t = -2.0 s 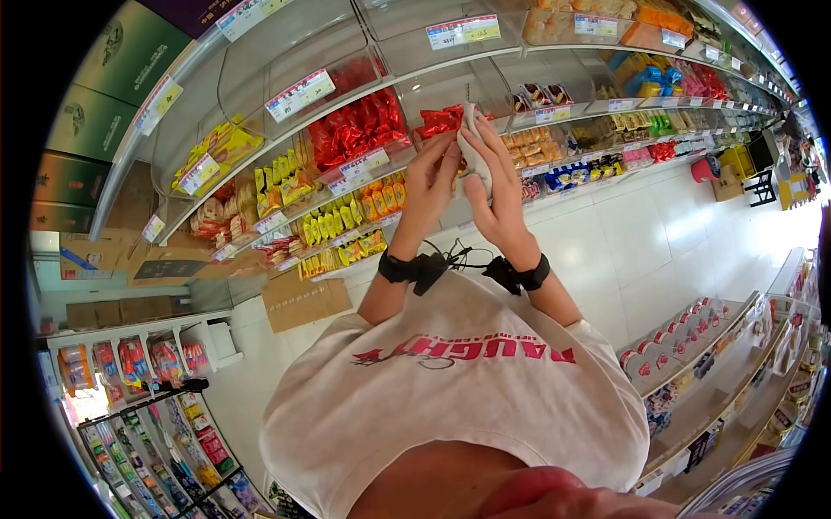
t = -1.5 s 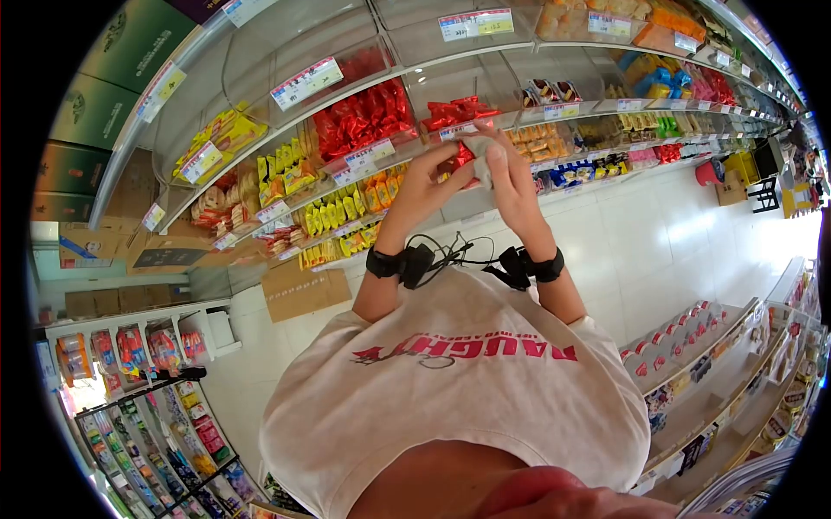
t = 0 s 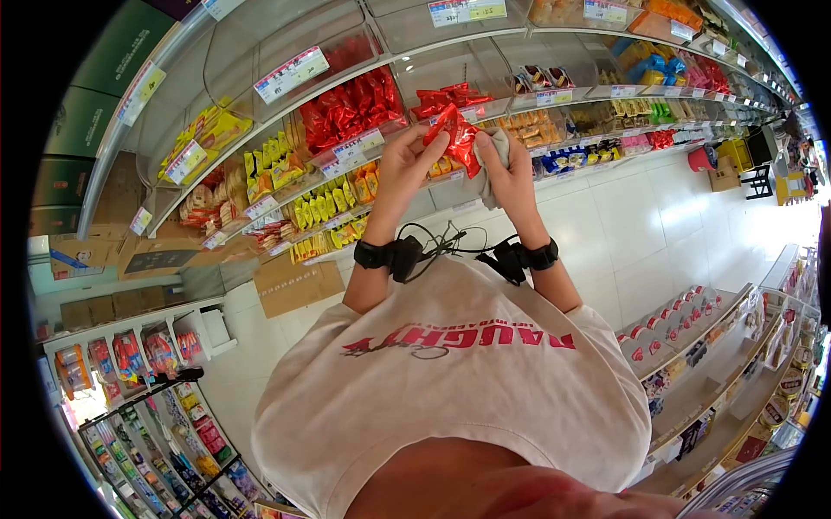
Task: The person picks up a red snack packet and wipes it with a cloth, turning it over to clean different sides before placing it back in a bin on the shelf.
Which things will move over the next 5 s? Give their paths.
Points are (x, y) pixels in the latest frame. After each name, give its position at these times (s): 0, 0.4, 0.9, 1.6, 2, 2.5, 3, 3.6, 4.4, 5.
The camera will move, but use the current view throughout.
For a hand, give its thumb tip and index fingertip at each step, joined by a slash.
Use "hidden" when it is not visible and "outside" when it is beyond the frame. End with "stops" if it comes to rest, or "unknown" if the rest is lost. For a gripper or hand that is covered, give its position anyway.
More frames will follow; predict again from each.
grey cloth: (493, 166) (482, 168) (507, 134) (502, 140) (512, 147) (499, 146) (471, 151) (473, 158) (490, 156) (496, 164)
red snack packet: (454, 138) (456, 128) (442, 125) (466, 138) (484, 141) (470, 162) (461, 178) (453, 175) (461, 175) (458, 162)
left hand: (442, 139)/(444, 135) (447, 135)/(445, 126) (441, 135)/(433, 119) (467, 154)/(450, 126) (471, 155)/(457, 131) (460, 147)/(459, 139) (456, 155)/(455, 154) (446, 151)/(446, 148) (448, 150)/(450, 151) (438, 144)/(440, 137)
right hand: (480, 139)/(476, 141) (475, 143)/(474, 142) (532, 118)/(519, 121) (517, 116)/(498, 124) (519, 124)/(501, 126) (488, 137)/(482, 141) (466, 147)/(469, 136) (456, 160)/(466, 155) (474, 150)/(472, 150) (481, 153)/(476, 150)

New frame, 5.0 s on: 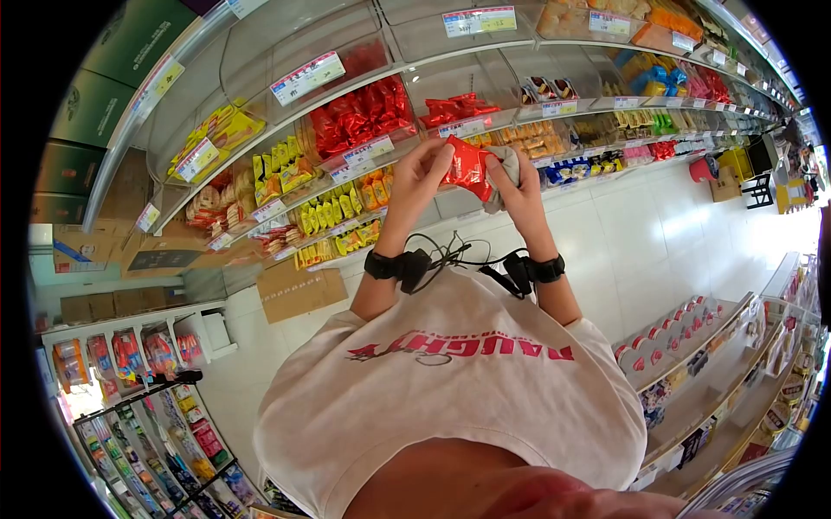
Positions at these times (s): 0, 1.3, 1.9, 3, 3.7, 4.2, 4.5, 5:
grey cloth: (505, 171) (492, 178) (455, 188) (409, 177) (481, 120) (472, 109) (464, 114) (446, 115)
red snack packet: (469, 169) (468, 148) (429, 158) (371, 176) (445, 120) (454, 102) (453, 103) hidden
left hand: (450, 151)/(451, 144) (462, 167)/(452, 152) (426, 170)/(419, 149) (364, 181)/(361, 166) (447, 130)/(438, 115) (460, 115)/(445, 90) (461, 118)/(456, 98) (410, 120)/(411, 109)
right hand: (490, 161)/(486, 158) (487, 155)/(482, 155) (435, 182)/(440, 169) (395, 164)/(399, 161) (469, 120)/(476, 116) (479, 123)/(473, 103) (469, 123)/(462, 105) (450, 118)/(450, 107)

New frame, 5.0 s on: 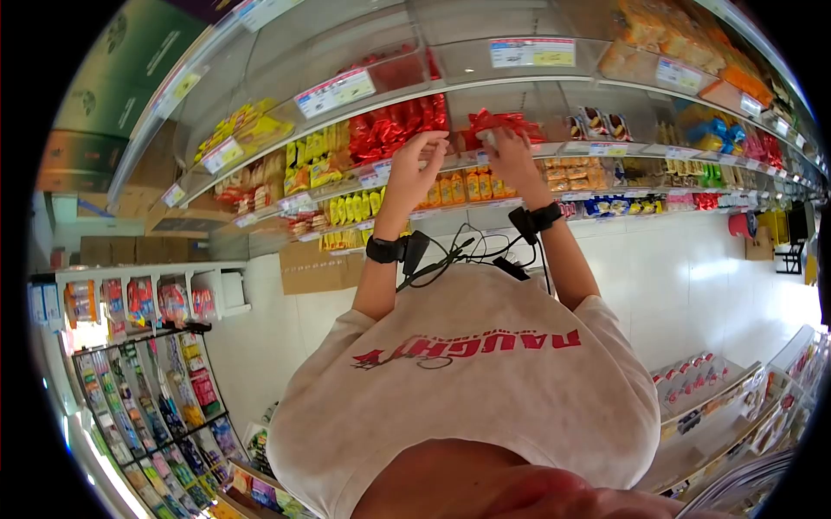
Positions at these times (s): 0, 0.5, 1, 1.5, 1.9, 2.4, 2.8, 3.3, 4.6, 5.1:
grey cloth: (487, 139) (402, 132) (398, 156) (402, 167) (444, 140) (428, 147) (424, 147) (422, 152) (404, 180) (448, 207)
red snack packet: hidden hidden hidden (399, 134) (388, 137) (394, 135) (391, 129) (391, 129) (375, 197) (410, 189)
left hand: (443, 148)/(447, 135) (404, 144)/(398, 121) (394, 120)/(398, 120) (399, 130)/(393, 127) (378, 144)/(376, 141) (381, 135)/(382, 132) (381, 130)/(379, 126) (376, 136)/(377, 128) (362, 195)/(366, 183) (410, 194)/(392, 167)
right hand: (491, 143)/(493, 131) (399, 140)/(403, 116) (394, 164)/(393, 142) (401, 173)/(399, 156) (452, 131)/(446, 122) (430, 137)/(429, 128) (422, 140)/(421, 128) (419, 145)/(419, 129) (402, 183)/(402, 181) (439, 185)/(441, 184)

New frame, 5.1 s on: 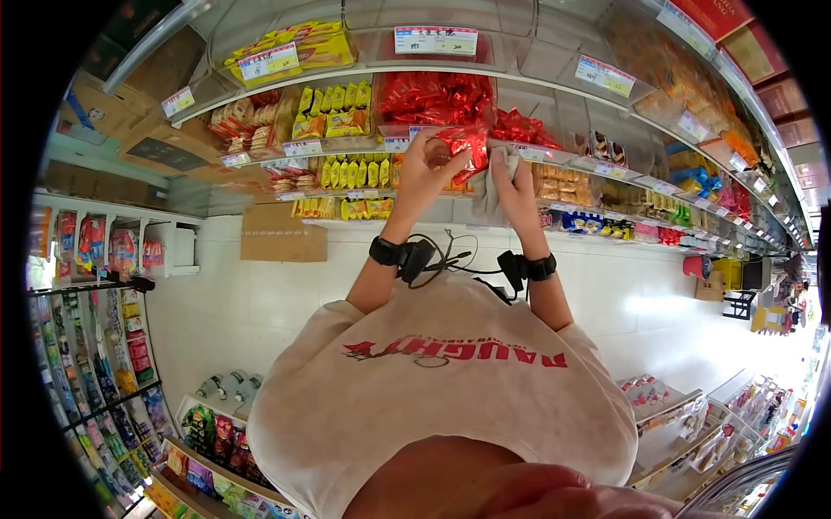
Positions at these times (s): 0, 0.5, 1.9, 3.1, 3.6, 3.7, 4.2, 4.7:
grey cloth: (496, 179) (532, 169) (532, 183) (519, 185) (523, 186) (522, 188) (526, 195) (541, 183)
red snack packet: (465, 153) (506, 150) (505, 165) (505, 165) (504, 173) (502, 176) (498, 179) (507, 173)
left hand: (467, 157)/(453, 129) (498, 162)/(487, 132) (503, 169)/(492, 147) (504, 167)/(499, 155) (498, 157)/(499, 146) (499, 160)/(500, 149) (492, 157)/(490, 149) (489, 160)/(493, 163)
right hand: (496, 157)/(492, 158) (518, 157)/(518, 160) (532, 169)/(522, 166) (528, 170)/(516, 157) (515, 176)/(514, 162) (509, 177)/(510, 162) (514, 176)/(506, 171) (526, 178)/(530, 161)

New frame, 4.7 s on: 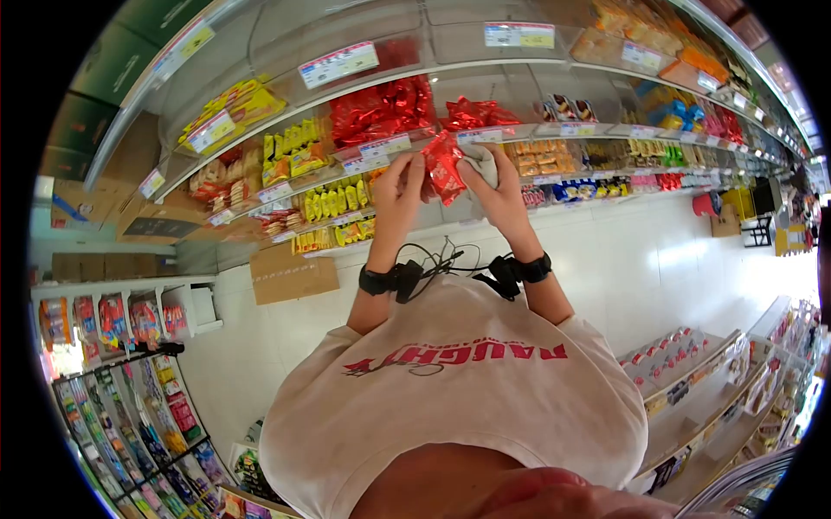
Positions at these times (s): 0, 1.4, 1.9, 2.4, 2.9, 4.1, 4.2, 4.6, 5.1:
grey cloth: (480, 166) (473, 186) (499, 174) (479, 185) (495, 169) (553, 182) (555, 181) (534, 174) (478, 155)
red snack packet: (444, 166) (440, 153) (435, 155) (446, 179) (456, 163) (512, 198) (514, 200) (490, 190) (488, 168)
left hand: (422, 159)/(429, 160) (431, 157)/(424, 150) (430, 155)/(423, 146) (455, 167)/(448, 151) (456, 163)/(443, 138) (539, 203)/(529, 191) (537, 200)/(529, 188) (509, 181)/(502, 176) (483, 165)/(480, 142)
right hand: (462, 165)/(464, 147) (450, 177)/(452, 175) (499, 158)/(492, 149) (458, 180)/(464, 160) (481, 168)/(489, 156) (542, 174)/(534, 170) (545, 172)/(537, 168) (521, 166)/(522, 162) (472, 158)/(480, 132)

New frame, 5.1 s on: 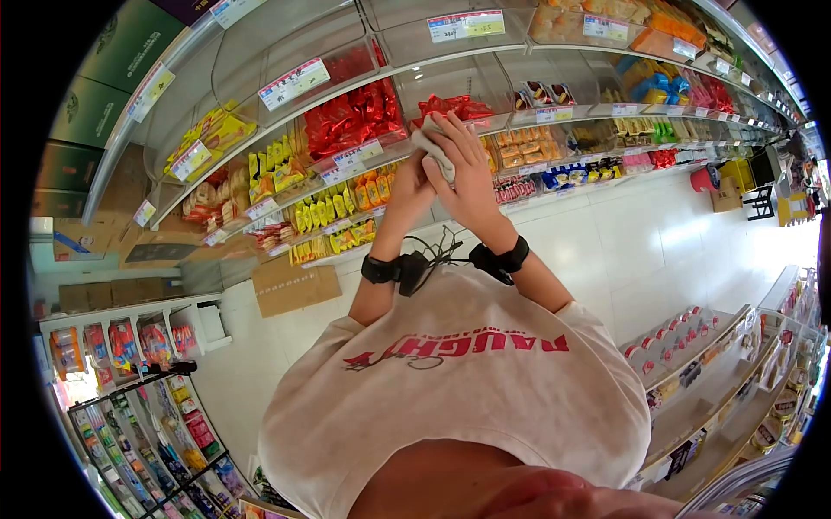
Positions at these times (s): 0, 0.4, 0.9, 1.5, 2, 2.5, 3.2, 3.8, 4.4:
grey cloth: (435, 153) (489, 146) (469, 172) (395, 190) (389, 189) (447, 141) (462, 128) (445, 120) (396, 118)
red snack packet: (458, 163) (449, 146) (437, 153) (373, 183) (357, 183) (413, 133) (459, 101) (450, 84) (450, 84)
left hand: (445, 162)/(441, 139) (441, 170)/(437, 143) (429, 170)/(417, 149) (362, 185)/(365, 173) (346, 182)/(352, 178) (415, 150)/(413, 128) (448, 112)/(449, 100) (374, 139)/(370, 137) (362, 136)/(343, 127)
right hand: (428, 157)/(434, 129) (494, 131)/(491, 120) (444, 166)/(464, 139) (384, 174)/(385, 164) (370, 184)/(378, 171) (432, 130)/(430, 121) (460, 134)/(465, 116) (439, 109)/(452, 117) (389, 123)/(387, 114)

